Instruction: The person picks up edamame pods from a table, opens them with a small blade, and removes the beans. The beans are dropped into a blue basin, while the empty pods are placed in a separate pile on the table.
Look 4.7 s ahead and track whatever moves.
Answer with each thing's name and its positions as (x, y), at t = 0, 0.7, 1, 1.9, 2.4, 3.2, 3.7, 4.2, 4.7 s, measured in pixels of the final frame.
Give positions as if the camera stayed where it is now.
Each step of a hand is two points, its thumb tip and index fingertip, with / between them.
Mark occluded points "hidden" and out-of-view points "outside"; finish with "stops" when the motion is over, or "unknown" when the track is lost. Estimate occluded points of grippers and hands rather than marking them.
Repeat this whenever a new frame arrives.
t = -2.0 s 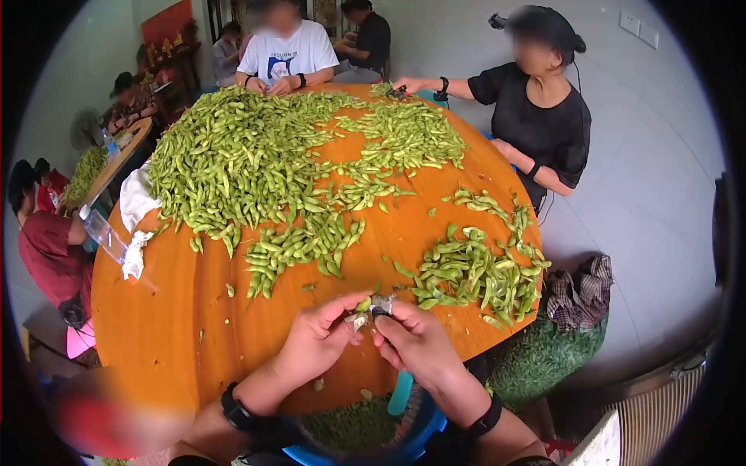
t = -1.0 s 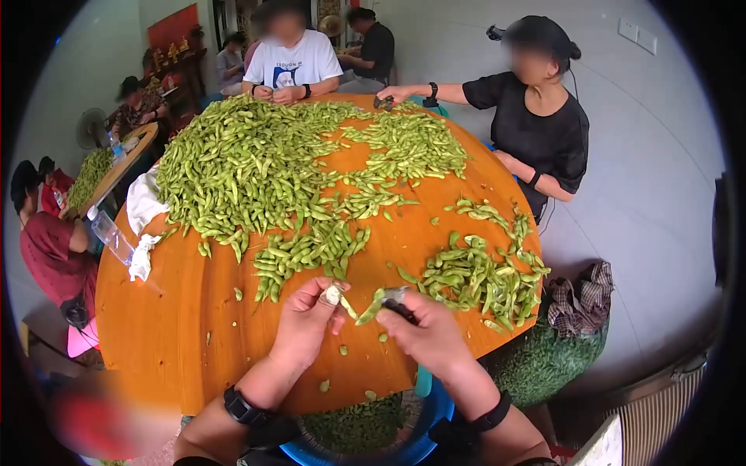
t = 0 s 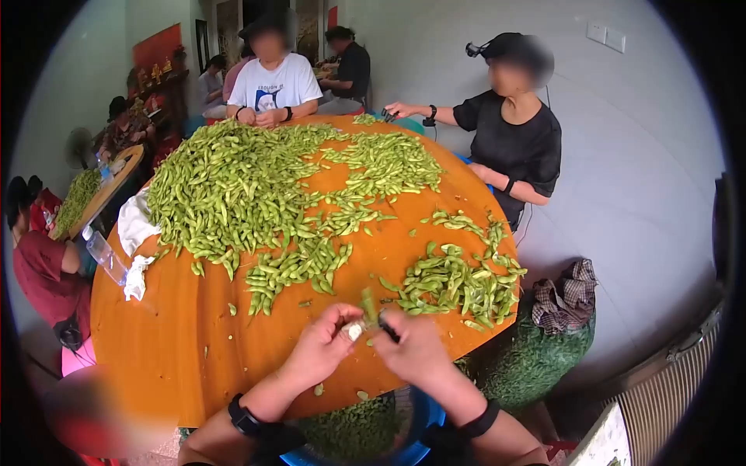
small blade tool with teal handle: (389, 330) (424, 323) (457, 306) (376, 329) (363, 316) (361, 328) (364, 326) stops
green edamame pod: (369, 308) (399, 305) (414, 313) hidden hidden hidden hidden hidden hidden
green edamame pod: hidden hidden (311, 269) (344, 315) (332, 302) (337, 316) (339, 318) (341, 315) (330, 314)
left hand: (354, 326)/(360, 319) (360, 359)/(367, 356) (320, 302)/(326, 295) (343, 317)/(349, 305) (331, 308)/(340, 297) (331, 325)/(343, 298) (333, 328)/(343, 302) (336, 320)/(348, 301) (325, 315)/(340, 306)
right hand: (377, 333)/(383, 330) (410, 323)/(409, 324) (452, 312)/(445, 301) (363, 331)/(359, 334) (361, 323)/(357, 319) (351, 335)/(347, 335) (351, 329)/(343, 326) (357, 323)/(347, 324) (357, 329)/(347, 319)

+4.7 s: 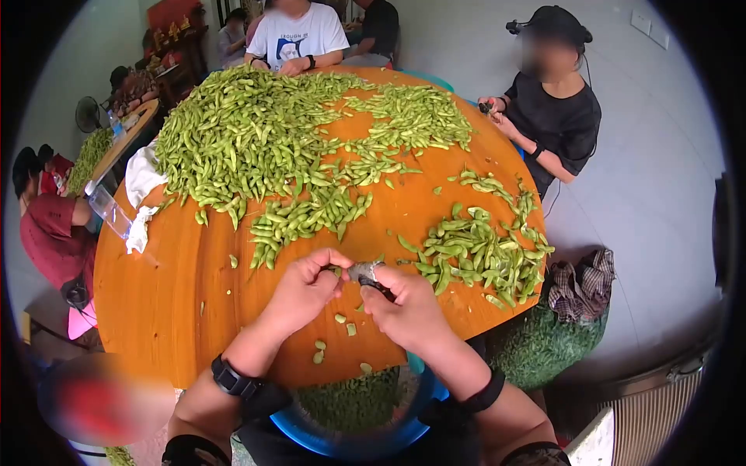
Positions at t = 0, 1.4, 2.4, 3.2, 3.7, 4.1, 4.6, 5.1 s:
small blade tool with teal handle: (378, 287) (422, 317) (481, 283) (466, 294) stops
green edamame pod: (339, 273) (397, 300) hidden hidden hidden hidden hidden hidden
handful of shelled beans: (336, 333) (336, 333) (336, 333) (336, 333) (372, 330) (397, 390) hidden hidden
left hand: (333, 274)/(350, 265) (385, 310)/(395, 292) (307, 275)/(312, 260) (303, 292)/(301, 284) (393, 339)/(399, 309) (418, 403)/(433, 392) (399, 355)/(398, 346) (334, 236)/(332, 228)
right hand: (368, 293)/(357, 280) (409, 323)/(402, 328) (475, 287)/(475, 285) (458, 298)/(455, 295) (459, 299)/(455, 294) (460, 299)/(456, 295) (460, 301)/(458, 298) (458, 306)/(459, 301)

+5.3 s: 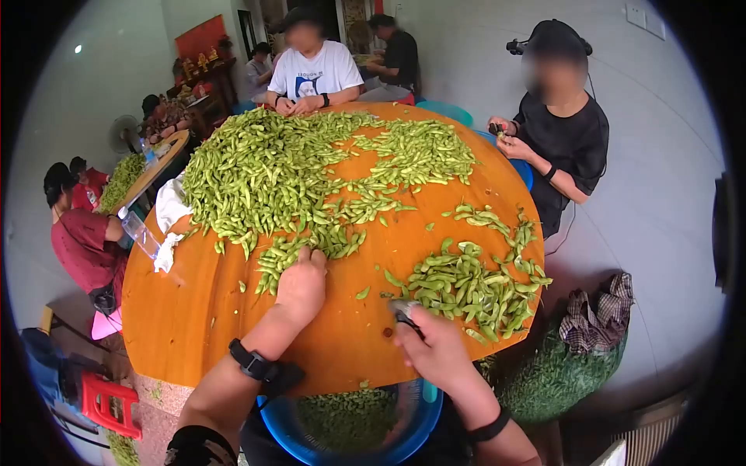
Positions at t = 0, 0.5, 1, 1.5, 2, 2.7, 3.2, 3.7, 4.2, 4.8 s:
small blade tool with teal handle: (408, 323) (376, 316) (372, 315) (372, 314) (374, 314) (380, 321) (444, 310) (391, 320) (375, 322) (367, 318)
green edamame pod: (312, 250) (355, 300) (353, 302) (351, 302) (354, 302) (363, 310) hidden hidden hidden hidden
green edamame pod: hidden hidden hidden hidden hidden hidden (281, 249) (285, 262) (352, 309) (348, 306)
left hand: (317, 274)/(317, 267) (345, 312)/(363, 290) (346, 313)/(359, 288) (345, 311)/(361, 293) (352, 311)/(363, 301) (354, 313)/(367, 304) (293, 273)/(295, 266) (286, 272)/(283, 261) (344, 319)/(360, 295) (337, 318)/(355, 293)
right hand: (402, 331)/(403, 326) (363, 318)/(358, 318) (360, 317)/(358, 321) (362, 315)/(355, 314) (361, 318)/(357, 314) (373, 328)/(370, 319) (437, 313)/(438, 313) (385, 327)/(382, 323) (364, 324)/(361, 332) (355, 320)/(348, 313)

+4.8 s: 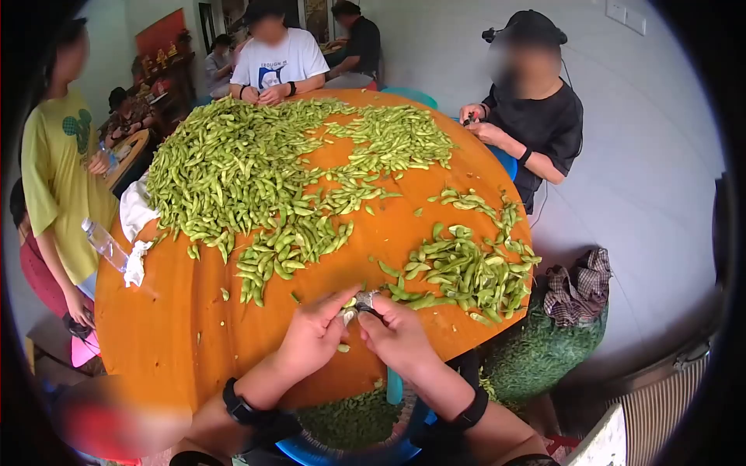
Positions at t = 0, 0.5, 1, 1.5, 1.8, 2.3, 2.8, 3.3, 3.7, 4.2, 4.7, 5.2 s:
small blade tool with teal handle: (374, 315) (377, 313) (362, 312) (371, 312) (374, 319) (376, 315) (396, 307) (420, 312) (448, 269) (417, 322) (405, 318) (377, 316)
green edamame pod: (351, 304) (350, 297) (341, 303) (345, 306) (346, 308) (348, 302) (371, 288) (393, 326) hidden hidden hidden hidden
green edamame pod: hidden hidden hidden hidden hidden hidden hidden hidden hidden hidden (303, 266) (355, 303)
shelled green bean: (343, 347) (343, 347) (343, 347) (343, 347) (343, 347) (343, 347) (343, 347) (343, 347) (343, 347) (378, 380) stops
pale green edamame piece: (315, 334) (315, 334) (315, 334) (315, 334) (315, 334) (315, 334) (315, 334) (315, 334) (315, 334) (357, 380) stops
left hand: (341, 319)/(359, 290) (336, 298)/(339, 291) (329, 292)/(340, 282) (339, 309)/(351, 295) (334, 312)/(354, 296) (346, 306)/(353, 302) (345, 306)/(355, 303) (295, 311)/(312, 307) (341, 434)/(353, 417) (345, 367)/(349, 355) (299, 282)/(314, 263) (340, 319)/(364, 286)
right hand: (361, 318)/(353, 312) (367, 320)/(368, 321) (355, 323)/(362, 324) (361, 316)/(355, 315) (361, 320)/(351, 316) (362, 314)/(356, 314) (387, 299)/(378, 295) (411, 323)/(420, 311) (449, 284)/(445, 277) (414, 334)/(415, 327) (402, 329)/(400, 331) (370, 325)/(367, 331)

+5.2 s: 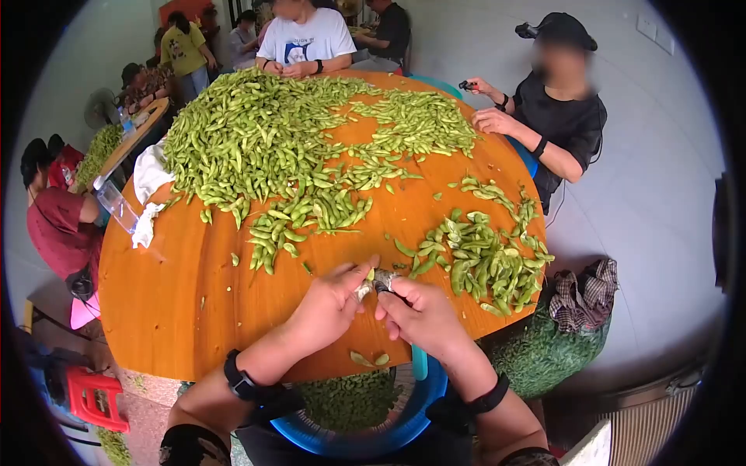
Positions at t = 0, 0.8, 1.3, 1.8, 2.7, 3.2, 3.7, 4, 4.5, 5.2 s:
small blade tool with teal handle: (390, 292) (385, 290) (386, 282) (392, 285) (394, 300) (383, 281) (386, 285) (392, 272) (383, 281) (380, 277)
green edamame pod: (369, 277) (362, 277) (362, 274) (368, 273) (366, 274) (359, 265) (362, 270) stops
left hand: (352, 293)/(380, 261) (349, 291)/(373, 260) (353, 285)/(371, 261) (357, 294)/(368, 262) (353, 285)/(374, 266) (359, 275)/(365, 257) (358, 281)/(362, 268) (357, 278)/(357, 272) (357, 283)/(363, 255) (354, 286)/(366, 264)
right hand: (382, 301)/(379, 308) (376, 296)/(370, 295) (377, 282)/(367, 278) (381, 284)/(372, 281) (379, 282)/(372, 283) (366, 281)/(360, 284) (374, 285)/(365, 282) (381, 280)/(375, 272) (373, 288)/(364, 284) (373, 284)/(366, 283)

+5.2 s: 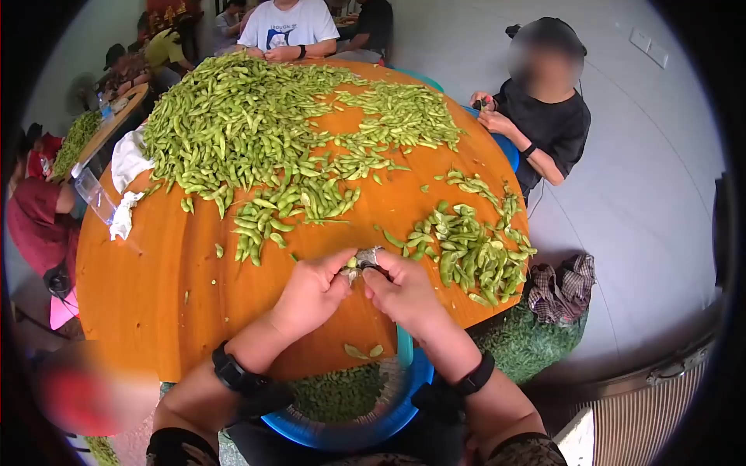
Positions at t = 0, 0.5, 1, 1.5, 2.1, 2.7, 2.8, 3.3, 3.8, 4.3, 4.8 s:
small blade tool with teal handle: (374, 268) (380, 266) (381, 271) (384, 278) (406, 338) (402, 379) (413, 372) (409, 384) (387, 294) (375, 280) (374, 279)
green edamame pod: hidden hidden hidden hidden hidden hidden hidden (293, 218) (324, 253) (349, 266) (350, 270)
left hand: (347, 277)/(359, 255) (349, 266)/(359, 251) (346, 265)/(360, 250) (344, 271)/(358, 262) (341, 300)/(359, 291) (346, 397)/(362, 379) (349, 374)/(365, 358) (292, 251)/(306, 234) (308, 255)/(318, 245) (340, 280)/(359, 249) (336, 273)/(355, 252)
right hand: (367, 275)/(361, 274) (371, 272)/(361, 271) (368, 277)/(360, 277) (374, 281)/(366, 281) (393, 350)/(401, 334) (397, 388)/(403, 387) (406, 381)/(411, 380) (403, 388)/(413, 398) (377, 300)/(372, 302) (362, 282)/(361, 293) (364, 273)/(355, 276)

